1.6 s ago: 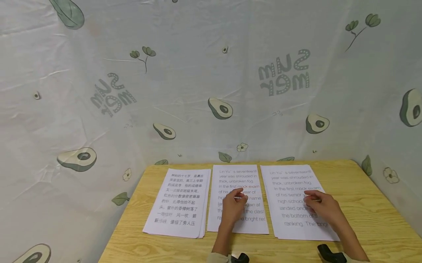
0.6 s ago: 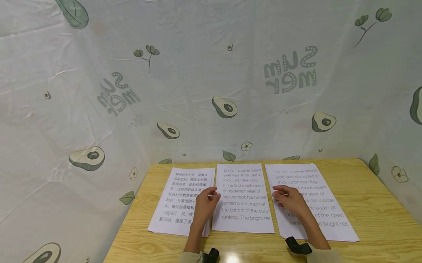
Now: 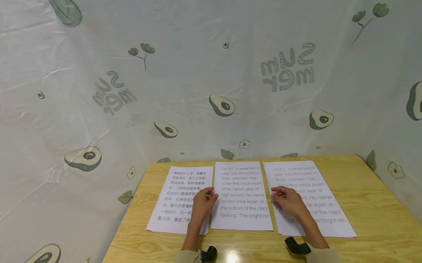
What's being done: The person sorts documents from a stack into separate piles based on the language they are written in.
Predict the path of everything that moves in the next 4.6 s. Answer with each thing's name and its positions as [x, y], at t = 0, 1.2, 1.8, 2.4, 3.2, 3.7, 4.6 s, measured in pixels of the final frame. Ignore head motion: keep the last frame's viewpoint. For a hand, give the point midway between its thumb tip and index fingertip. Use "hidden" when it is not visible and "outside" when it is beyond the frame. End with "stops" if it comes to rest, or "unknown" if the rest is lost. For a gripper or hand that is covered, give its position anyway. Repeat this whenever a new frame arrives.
white sheet with English text: [240, 194] [241, 193] [240, 192] [242, 185] [251, 184] [264, 186] [290, 191]
left hand: [220, 191] [221, 192] [222, 189] [218, 186] [228, 187] [239, 188] [265, 192]
right hand: [275, 193] [269, 195] [267, 191] [271, 187] [282, 186] [294, 187] [323, 190]

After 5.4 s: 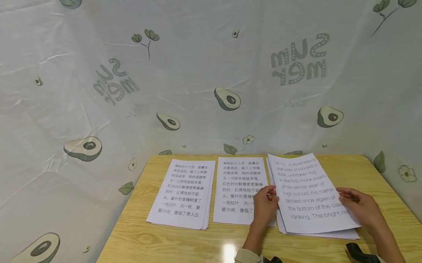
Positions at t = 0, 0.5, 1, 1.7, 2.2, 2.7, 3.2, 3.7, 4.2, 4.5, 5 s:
white sheet with Chinese text: [242, 189] [242, 189] [242, 189] [242, 189] [242, 189] [242, 189] [242, 190] [242, 189] [243, 187] [243, 184] [243, 181]
left hand: [281, 192] [280, 192] [258, 184] [230, 185] [218, 182] [222, 187] [222, 188] [224, 186] [223, 186] [220, 184] [220, 183]
right hand: [343, 191] [344, 192] [326, 189] [293, 185] [278, 185] [272, 191] [271, 192] [270, 190] [271, 187] [273, 186] [274, 184]

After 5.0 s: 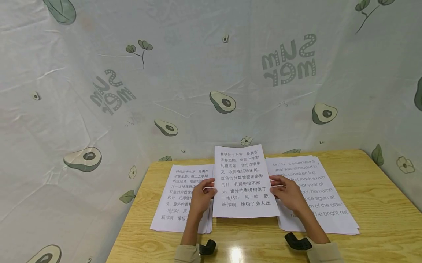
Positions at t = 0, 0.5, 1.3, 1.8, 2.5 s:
white sheet with Chinese text: [243, 181] [243, 180] [218, 189] [200, 193] [188, 195]
left hand: [220, 185] [219, 184] [197, 190] [179, 193] [167, 194]
right hand: [274, 183] [273, 182] [248, 190] [228, 194] [214, 195]

